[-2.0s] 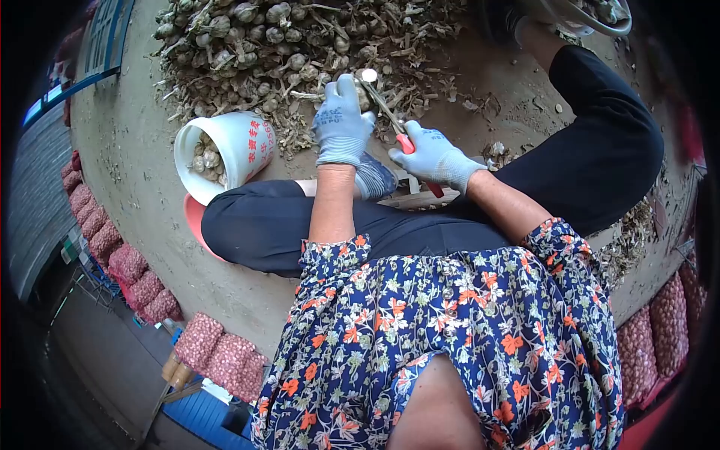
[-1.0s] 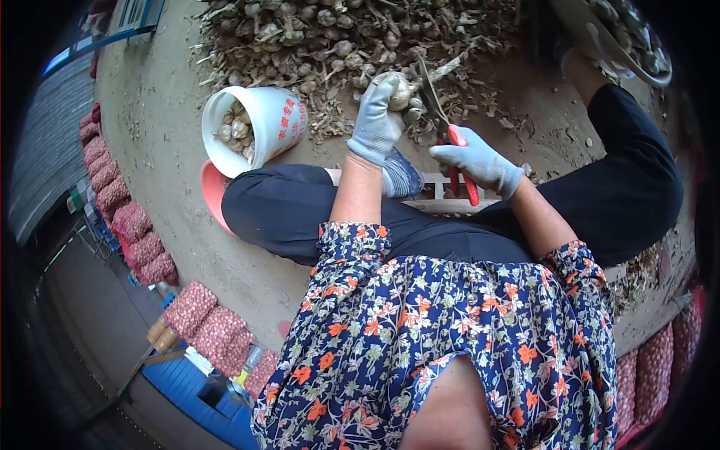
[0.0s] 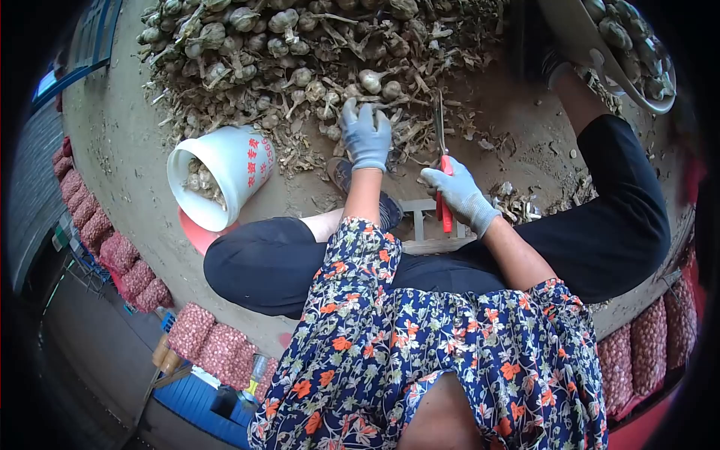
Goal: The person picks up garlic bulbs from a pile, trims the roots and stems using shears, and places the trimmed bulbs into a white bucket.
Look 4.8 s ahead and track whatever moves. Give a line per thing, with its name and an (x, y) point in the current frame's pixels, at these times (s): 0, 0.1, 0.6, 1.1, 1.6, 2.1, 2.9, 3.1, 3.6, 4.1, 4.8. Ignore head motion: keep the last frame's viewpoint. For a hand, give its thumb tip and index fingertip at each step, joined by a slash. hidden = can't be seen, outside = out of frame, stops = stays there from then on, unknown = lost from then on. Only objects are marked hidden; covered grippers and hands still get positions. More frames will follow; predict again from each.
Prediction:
red-handled shears: (443, 155) (444, 157) (426, 154) (434, 151) (445, 161) (441, 164) (433, 173) (430, 178) (432, 172) (424, 169) (420, 158)
garlic bulb: (352, 92) (350, 91) (368, 90) (393, 110) (393, 118) (372, 143) (370, 148) (372, 155) hidden hidden hidden
left hand: (384, 111)/(370, 99) (373, 96)/(356, 87) (385, 101)/(360, 84) (406, 122)/(380, 98) (406, 132)/(396, 94) (385, 160)/(346, 100) (387, 167)/(346, 102) (386, 173)/(354, 108) (186, 185)/(167, 192) (312, 77)/(297, 79) (377, 153)/(369, 112)
right hand: (424, 174)/(431, 174) (425, 176)/(433, 177) (412, 178)/(424, 168) (414, 169)/(422, 158) (431, 186)/(439, 185) (450, 192)/(461, 170) (439, 202)/(453, 183) (441, 205)/(451, 187) (431, 195)/(448, 185) (426, 189)/(444, 182) (433, 186)/(444, 162)

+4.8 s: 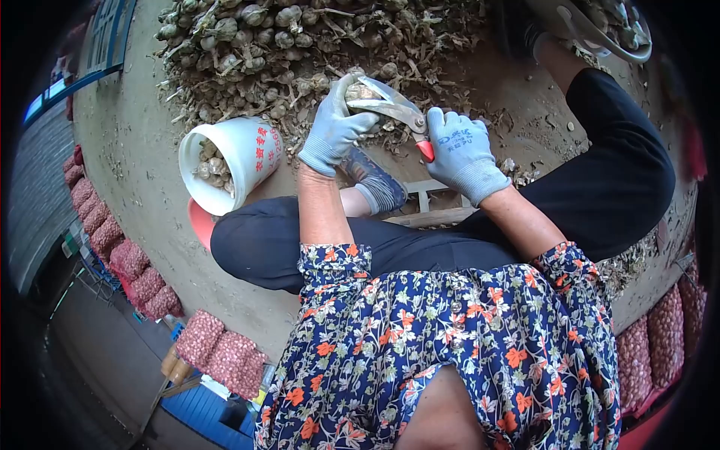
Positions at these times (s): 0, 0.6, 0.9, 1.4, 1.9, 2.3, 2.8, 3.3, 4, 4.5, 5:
red-handled shears: (415, 121) (431, 131) (424, 132) (419, 137) (421, 140) (435, 149) (422, 145) (422, 150) (412, 122) (420, 136) (426, 137)
garlic bulb: (361, 96) (380, 110) (363, 103) (370, 104) (377, 110) (352, 105) (279, 121) hidden hidden hidden hidden
garlic bulb: hidden hidden hidden hidden hidden hidden hidden hidden (345, 88) (376, 114) (379, 116)
left hand: (373, 114)/(364, 82) (397, 122)/(382, 96) (383, 114)/(360, 89) (386, 114)/(360, 89) (390, 116)/(365, 92) (364, 105)/(351, 92) (271, 118)/(272, 116) (307, 71)/(297, 73) (357, 102)/(334, 73) (393, 126)/(378, 97) (393, 130)/(377, 100)
right hand: (430, 148)/(439, 123) (444, 162)/(452, 143) (431, 156)/(446, 138) (422, 160)/(440, 141) (430, 175)/(441, 154) (431, 173)/(447, 163) (411, 169)/(424, 168) (414, 168)/(433, 165) (420, 146)/(432, 128) (433, 162)/(444, 142) (436, 160)/(448, 140)

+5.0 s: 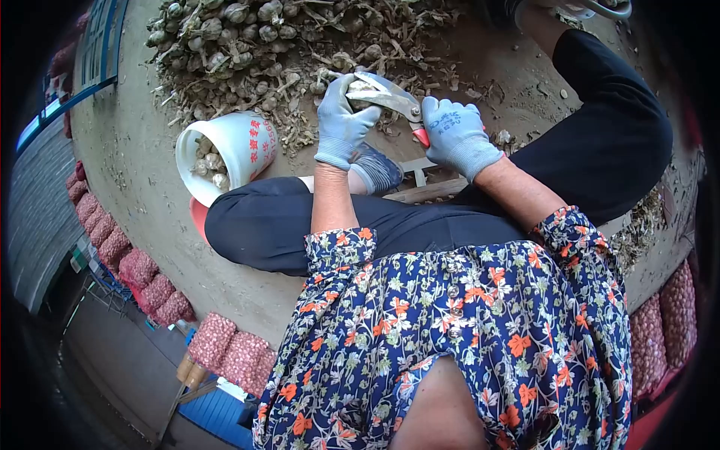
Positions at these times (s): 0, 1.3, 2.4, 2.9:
red-handled shears: (413, 112) (420, 114) (461, 95) (446, 91)
left hand: (376, 108)/(358, 79) (216, 121)/(212, 123) (326, 73)/(305, 90) (306, 98)/(307, 97)
right hand: (425, 135)/(436, 114) (404, 132)/(415, 141) (442, 109)/(457, 114) (428, 108)/(441, 112)

